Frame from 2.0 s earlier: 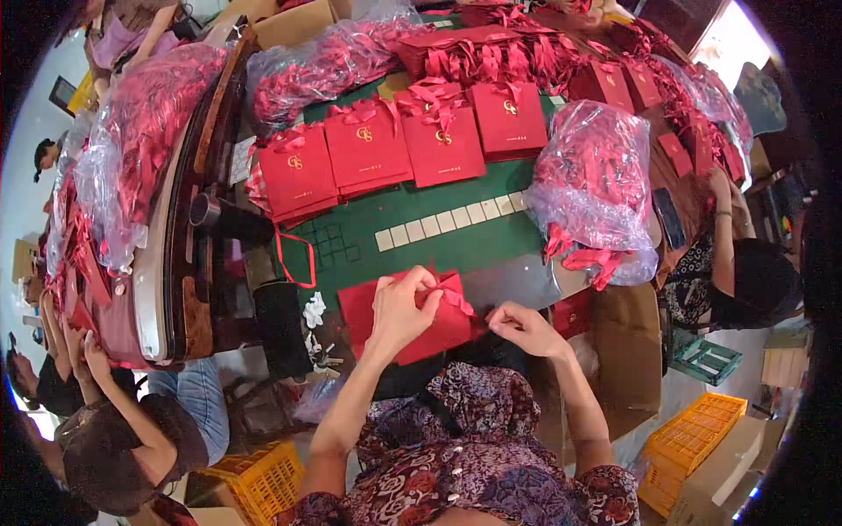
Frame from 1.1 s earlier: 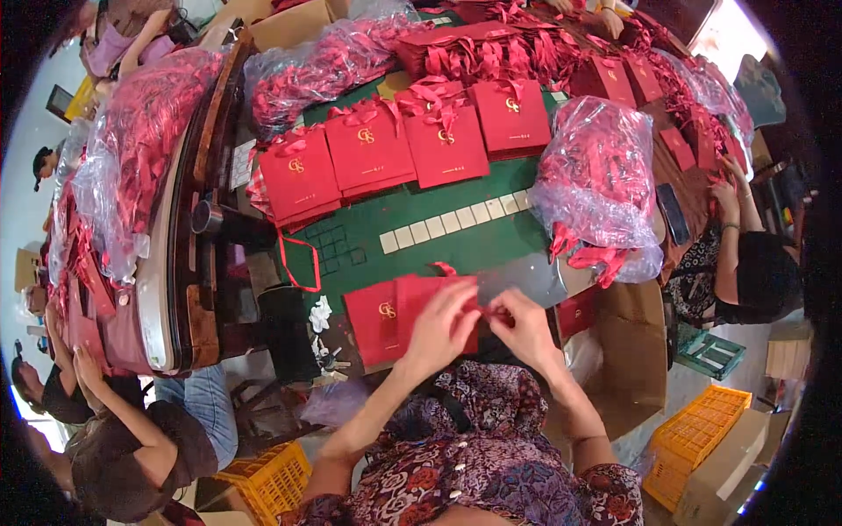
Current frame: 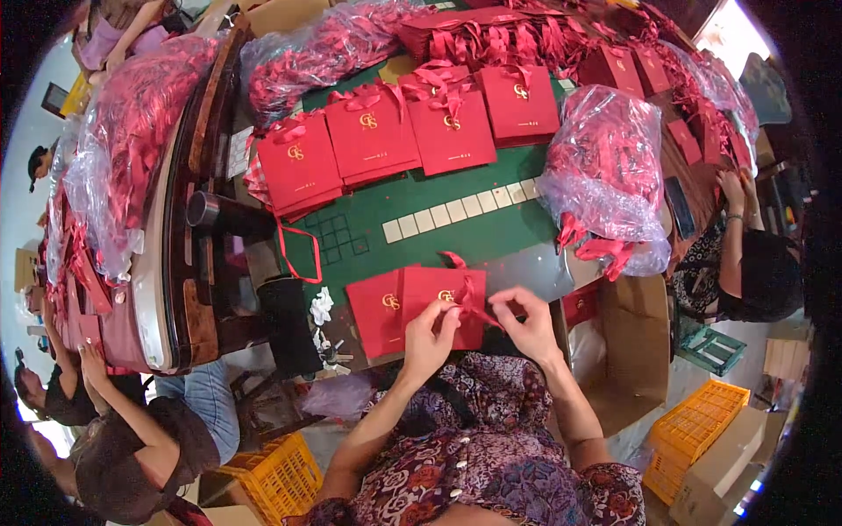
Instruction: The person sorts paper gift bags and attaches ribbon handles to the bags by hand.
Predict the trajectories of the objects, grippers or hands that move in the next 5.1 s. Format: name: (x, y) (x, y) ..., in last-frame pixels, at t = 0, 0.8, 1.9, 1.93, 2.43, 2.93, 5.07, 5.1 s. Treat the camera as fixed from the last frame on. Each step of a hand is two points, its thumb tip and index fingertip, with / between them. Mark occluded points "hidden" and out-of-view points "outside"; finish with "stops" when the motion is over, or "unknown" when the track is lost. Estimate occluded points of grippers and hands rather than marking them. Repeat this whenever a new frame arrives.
red paper gift bag with gold logo: (443, 305) (443, 303) (450, 310) (450, 311) (451, 315) (453, 322) (455, 345) (455, 345)
red satin ribbon: (479, 313) (465, 308) (462, 264) (462, 265) (460, 268) (464, 275) (473, 337) (473, 337)
left hand: (454, 311)/(457, 310) (454, 318)/(449, 314) (423, 317)/(404, 291) (423, 312)/(404, 284) (430, 300)/(424, 282) (431, 300)/(429, 297) (442, 299)/(430, 295) (443, 299)/(430, 296)
right hand: (499, 304)/(493, 300) (469, 328)/(465, 321) (454, 308)/(456, 300) (454, 305)/(455, 299) (448, 296)/(455, 294) (443, 304)/(453, 304) (458, 284)/(467, 282) (459, 284)/(468, 281)

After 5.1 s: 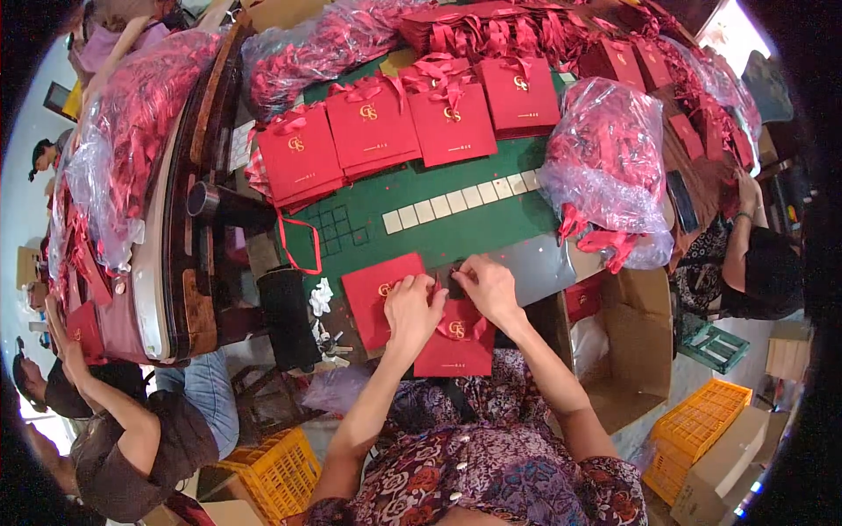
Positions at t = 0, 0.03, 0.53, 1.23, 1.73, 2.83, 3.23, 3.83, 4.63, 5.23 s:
red paper gift bag with gold logo: (455, 337) (455, 337) (456, 336) (470, 330) (467, 346) (424, 306) (422, 307) (422, 307) (429, 314) (434, 326)
red satin ribbon: (474, 329) (474, 329) (479, 330) (485, 333) (495, 322) (470, 249) stops
red satin ribbon: hidden hidden hidden hidden hidden (557, 230) (527, 256) (525, 284) (517, 287) (516, 288)
left hand: (443, 291)/(430, 287) (443, 291)/(431, 287) (448, 289)/(442, 291) (449, 325)/(440, 301) (451, 352)/(442, 327) (461, 334)/(451, 304) (479, 312)/(492, 288) (487, 329)/(486, 319) (442, 297)/(445, 283) (439, 304)/(443, 295)
right hand: (459, 276)/(468, 274) (459, 275)/(469, 273) (460, 282)/(457, 276) (489, 277)/(484, 283) (495, 248)/(490, 254) (551, 259)/(557, 257) (505, 312)/(508, 303) (499, 319)/(503, 314) (464, 305)/(467, 298) (453, 303)/(459, 299)

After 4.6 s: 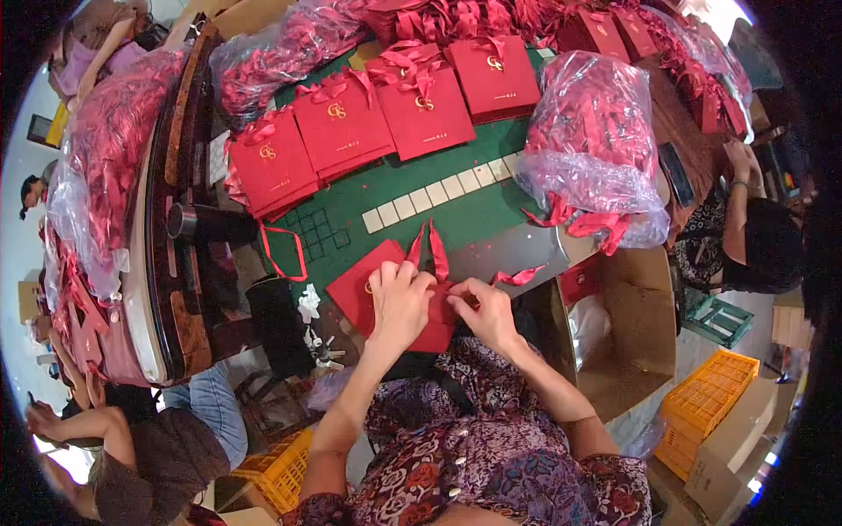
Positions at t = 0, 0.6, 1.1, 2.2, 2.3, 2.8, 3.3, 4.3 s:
red paper gift bag with gold logo: (416, 313) (422, 325) (418, 326) (423, 311) (425, 312) (417, 311) (434, 308) (432, 313)
red satin ribbon: (507, 277) (506, 279) (503, 280) (449, 287) (450, 286) (453, 294) (466, 318) (464, 275)
left hand: (430, 293)/(431, 279) (427, 301)/(430, 292) (434, 308)/(428, 300) (434, 290)/(428, 289) (435, 283)/(430, 281) (477, 326)/(451, 291) (438, 348)/(435, 346) (407, 292)/(407, 275)
right hand: (454, 299)/(456, 292) (441, 299)/(447, 294) (446, 305)/(450, 297) (473, 290)/(474, 284) (472, 300)/(475, 293) (453, 296)/(455, 293) (487, 277)/(493, 272) (432, 295)/(439, 289)

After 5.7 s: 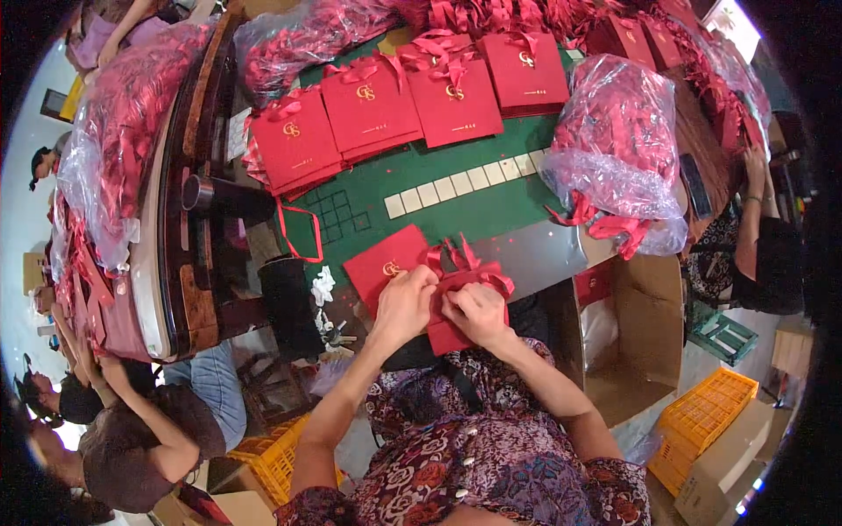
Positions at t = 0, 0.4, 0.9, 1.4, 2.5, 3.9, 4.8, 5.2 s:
red paper gift bag with gold logo: (458, 312) (459, 312) (460, 311) (463, 315) (472, 319) (488, 297) (467, 209) (492, 200)
red satin ribbon: (493, 276) (495, 277) (495, 278) (475, 316) (475, 327) (496, 294) (465, 144) (485, 145)
left hand: (431, 288)/(430, 282) (433, 290)/(434, 283) (443, 292)/(440, 287) (458, 307)/(452, 301) (455, 284)/(446, 280) (472, 290)/(460, 257) (435, 205)/(424, 181) (471, 193)/(442, 169)
right hand: (444, 301)/(456, 302) (445, 303)/(456, 304) (450, 301)/(457, 298) (465, 293)/(464, 291) (469, 276)/(475, 266) (512, 251)/(513, 253) (552, 235)/(554, 227) (551, 222)/(554, 211)

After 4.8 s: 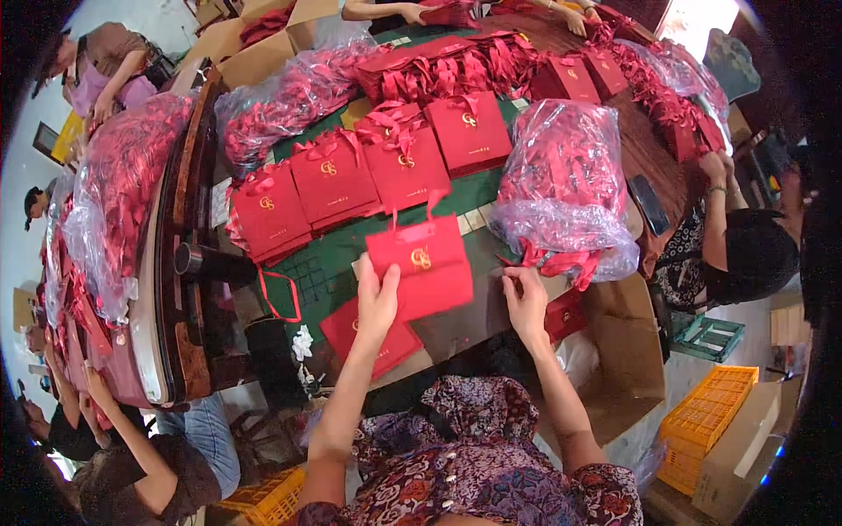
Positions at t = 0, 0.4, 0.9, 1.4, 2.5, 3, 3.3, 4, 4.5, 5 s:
red paper gift bag with gold logo: (421, 267) (448, 256) (445, 262) stops
red paper gift bag with gold logo: (368, 337) (368, 337) (370, 337) (390, 351) (397, 361) (389, 361) (388, 361) (398, 346) stops
red satin ribbon: (413, 210) (436, 207) stops
red satin ribbon: hidden hidden (508, 269) (492, 296) (492, 297) (495, 299) (489, 300) (434, 336) (436, 346) (429, 343)
left hand: (395, 265)/(385, 244) (430, 250)/(403, 231) (375, 321)/(351, 298) (398, 331)/(395, 320) (407, 340)/(405, 334) (420, 354)/(418, 349) (417, 349)/(413, 342) (407, 323)/(398, 314) (446, 368)/(444, 350) (405, 361)/(407, 357)
right hand: (508, 279)/(510, 272) (507, 267)/(509, 257) (487, 303)/(489, 298) (420, 331)/(424, 325) (417, 336)/(419, 327) (427, 341)/(425, 342) (422, 331)/(425, 337) (452, 348)/(455, 347) (430, 325)/(432, 326) (442, 332)/(446, 317)

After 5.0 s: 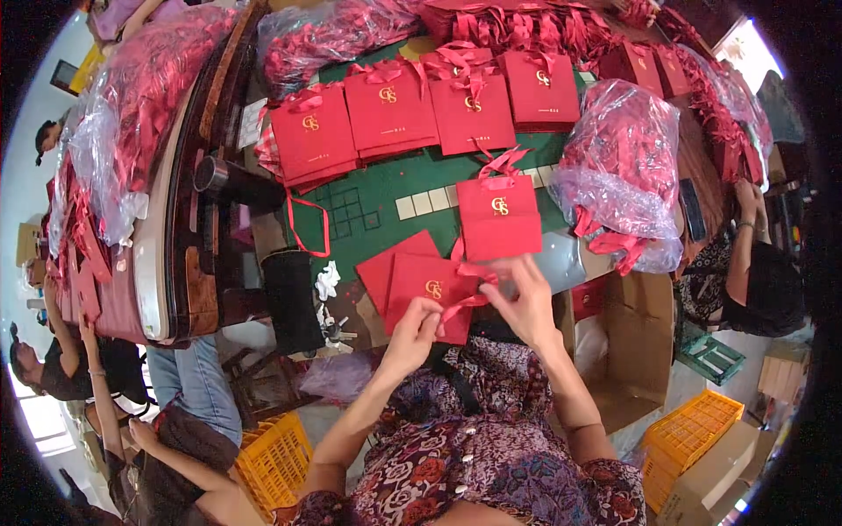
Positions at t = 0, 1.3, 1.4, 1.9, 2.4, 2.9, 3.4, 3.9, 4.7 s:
red paper gift bag with gold logo: (429, 299) (433, 309) (434, 309) (438, 311) (442, 312) (453, 321) (453, 321) (446, 330) (446, 328)
red satin ribbon: (468, 300) (457, 257) (457, 257) (450, 256) (457, 260) (458, 320) (461, 318) (460, 323) (457, 342)
left hand: (437, 316)/(440, 311) (411, 282)/(416, 272) (410, 282)/(415, 273) (410, 282)/(413, 277) (418, 287)/(418, 280) (439, 306)/(437, 300) (443, 306)/(438, 302) (437, 285)/(425, 280) (439, 288)/(435, 289)
right hand: (485, 290)/(493, 275) (428, 286)/(437, 281) (428, 286)/(437, 281) (425, 291)/(435, 288) (428, 295)/(431, 286) (445, 288)/(445, 283) (444, 270)/(447, 268) (469, 257)/(478, 256) (455, 286)/(451, 276)

